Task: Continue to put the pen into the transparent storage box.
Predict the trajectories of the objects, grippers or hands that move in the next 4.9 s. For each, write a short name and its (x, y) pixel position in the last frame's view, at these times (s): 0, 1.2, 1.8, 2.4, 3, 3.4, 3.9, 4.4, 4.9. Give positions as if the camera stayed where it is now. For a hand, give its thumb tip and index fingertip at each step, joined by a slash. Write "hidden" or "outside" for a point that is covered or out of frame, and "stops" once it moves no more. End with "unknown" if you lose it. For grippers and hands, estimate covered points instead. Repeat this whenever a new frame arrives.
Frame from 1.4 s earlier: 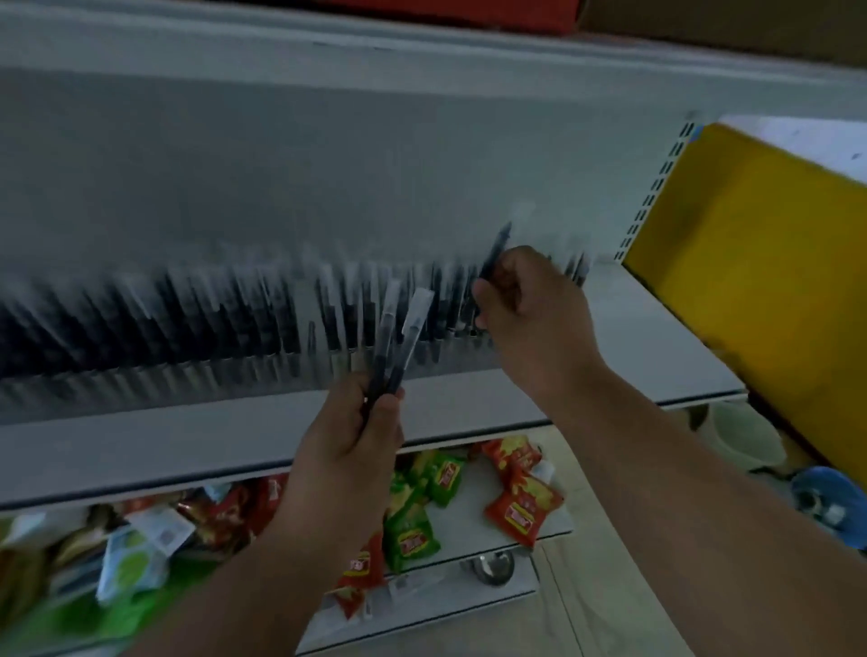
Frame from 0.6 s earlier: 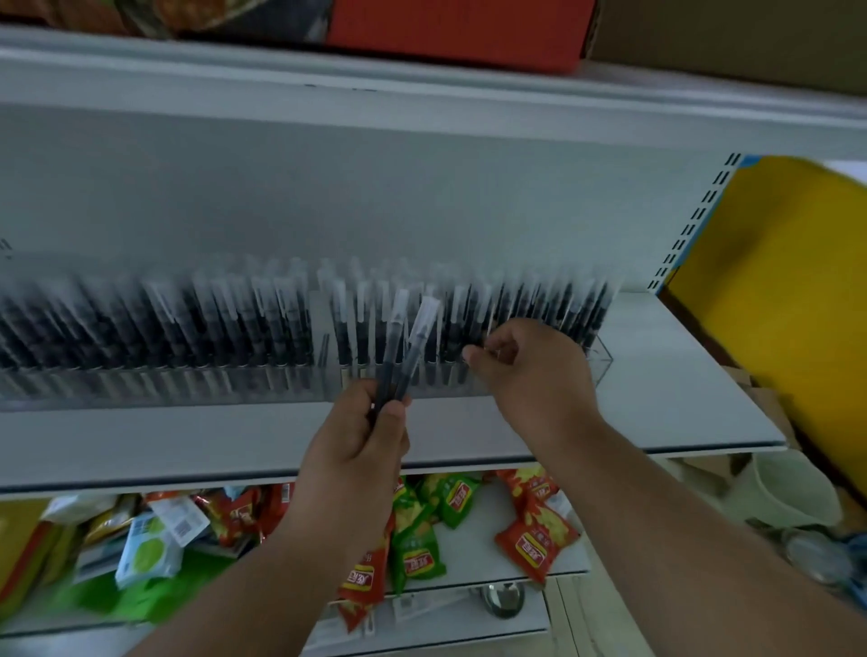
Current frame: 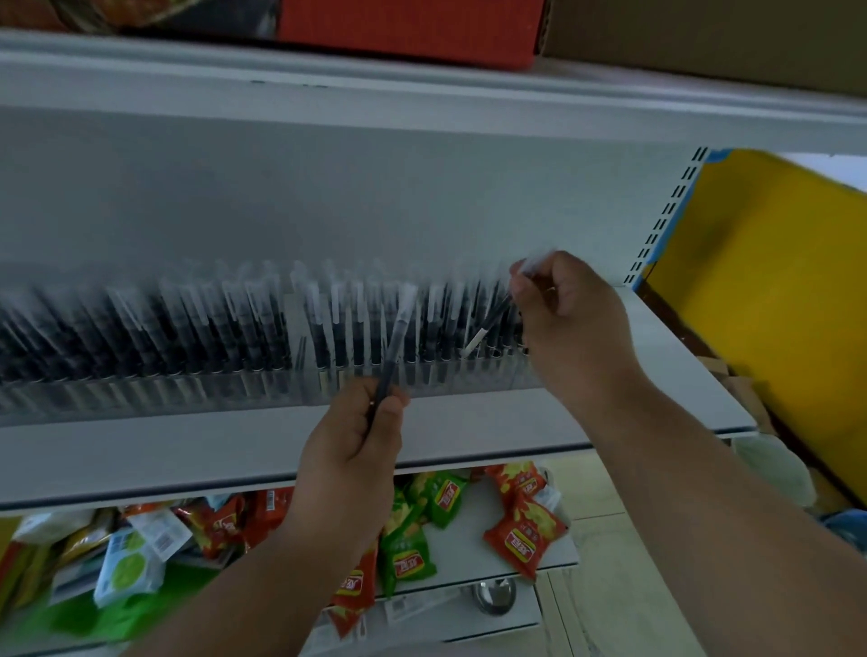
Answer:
black pen with clear cap: (393, 351) (459, 358) (494, 321) hidden hidden hidden hidden hidden hidden
left hand: (384, 395)/(407, 405) (452, 392)/(456, 408) (428, 407)/(428, 363) (435, 406)/(428, 362) (169, 532)/(145, 486) outside outside outside outside
right hand: (517, 276)/(516, 291) (475, 312)/(468, 330) (493, 295)/(497, 307) (487, 323)/(505, 309) (158, 413)/(169, 344) outside outside outside outside

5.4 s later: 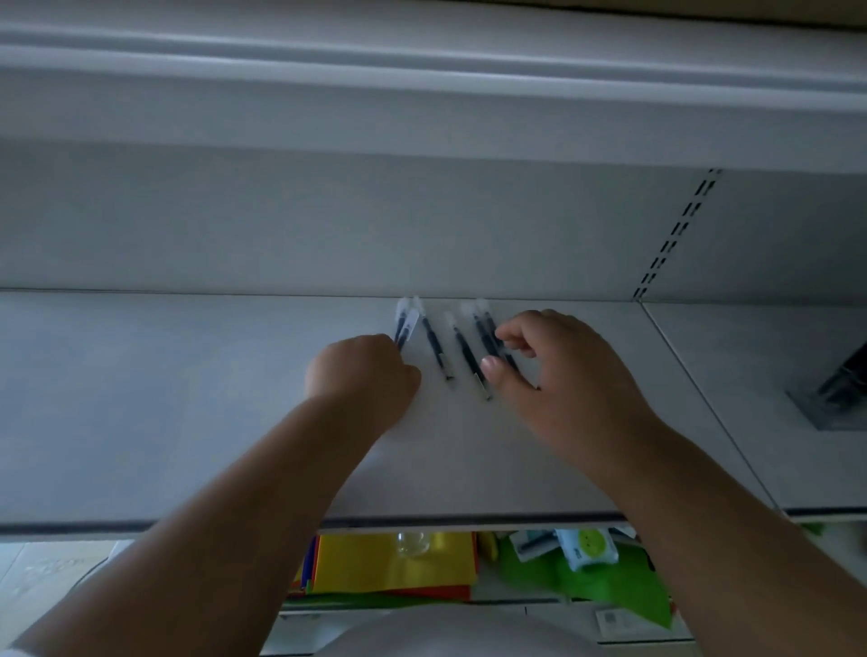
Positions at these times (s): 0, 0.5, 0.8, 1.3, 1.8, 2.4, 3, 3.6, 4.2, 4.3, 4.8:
black pen with clear cap: (435, 344) (430, 339) (423, 330) (668, 341) outside outside outside outside hidden hidden hidden
black pen with clear cap: (401, 329) (362, 324) (353, 333) (521, 354) outside outside outside outside outside outside outside
black pen with clear cap: (406, 336) (340, 345) (327, 357) (478, 372) outside outside outside outside outside outside outside
left hand: (397, 361)/(382, 372) (352, 380)/(351, 395) (337, 392)/(353, 392) (487, 404)/(512, 398) outside outside outside outside outside outside outside
right hand: (485, 359)/(496, 340) (433, 353)/(444, 346) (442, 358)/(441, 343) (612, 372)/(622, 377) outside outside outside outside outside outside outside

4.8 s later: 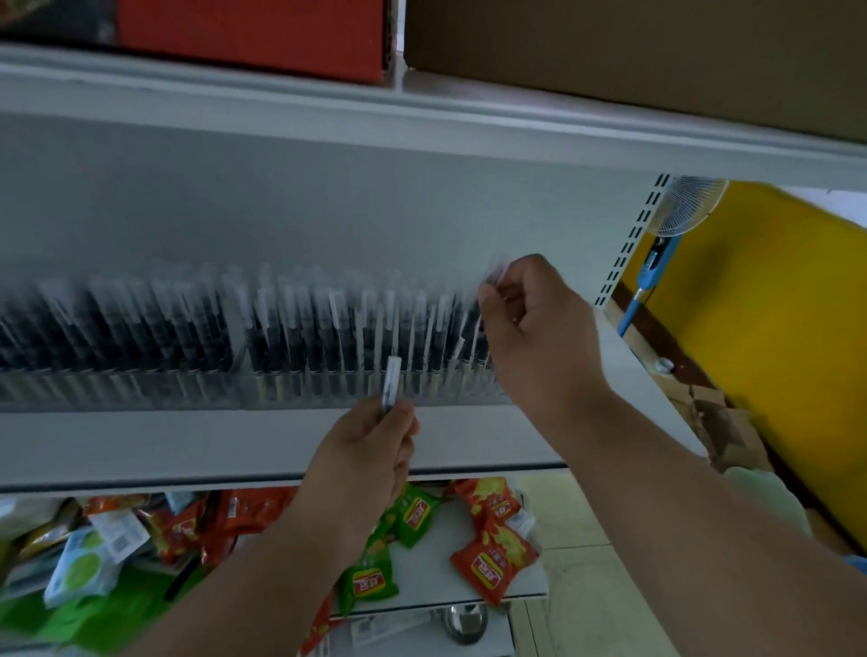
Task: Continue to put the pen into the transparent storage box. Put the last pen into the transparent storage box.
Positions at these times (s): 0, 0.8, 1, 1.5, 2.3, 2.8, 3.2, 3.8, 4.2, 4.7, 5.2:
black pen with clear cap: (390, 387) (432, 378) (479, 336) (480, 332) hidden hidden hidden hidden hidden hidden hidden
left hand: (404, 406)/(408, 435) (451, 387)/(439, 420) (432, 398)/(424, 411) (401, 410)/(396, 372) (366, 443)/(358, 408) outside outside outside outside outside outside
right hand: (486, 284)/(496, 297) (434, 354)/(436, 374) (532, 273)/(520, 294) (476, 313)/(488, 325) (440, 368)/(451, 332) outside outside outside outside outside outside

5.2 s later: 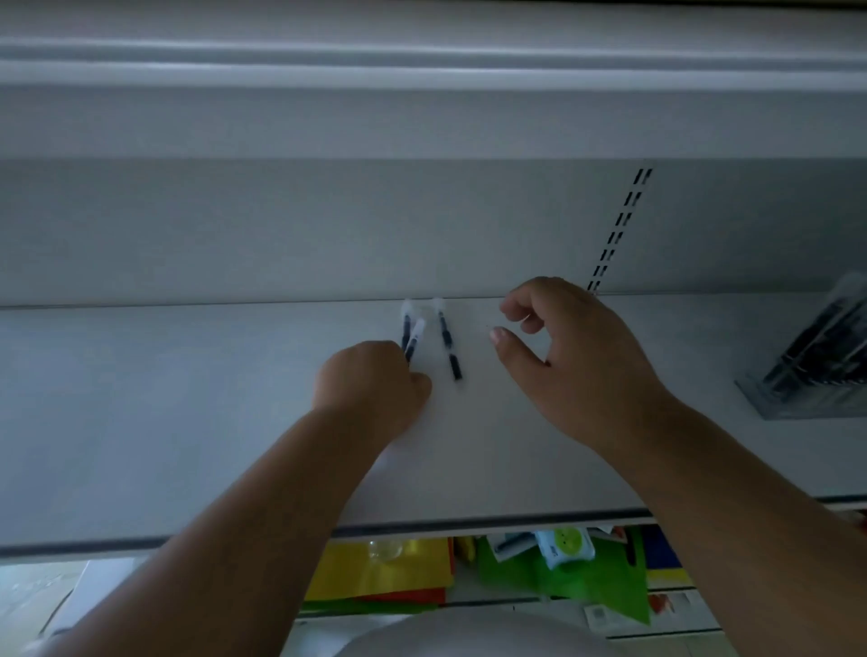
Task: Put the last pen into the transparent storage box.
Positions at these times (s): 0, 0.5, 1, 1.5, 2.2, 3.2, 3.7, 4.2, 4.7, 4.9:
black pen with clear cap: (448, 343) (447, 340) (513, 320) outside outside outside outside hidden hidden hidden
black pen with clear cap: (406, 332) (378, 326) (414, 335) outside outside outside outside outside outside outside
black pen with clear cap: (412, 347) (349, 354) (393, 358) (828, 444) outside outside outside outside outside outside
left hand: (408, 366)/(391, 380) (364, 375)/(381, 379) (412, 385)/(403, 404) (864, 480)/outside outside outside outside outside outside outside
right hand: (497, 330)/(504, 314) (445, 350)/(463, 354) (509, 350)/(511, 352) outside outside outside outside outside outside outside

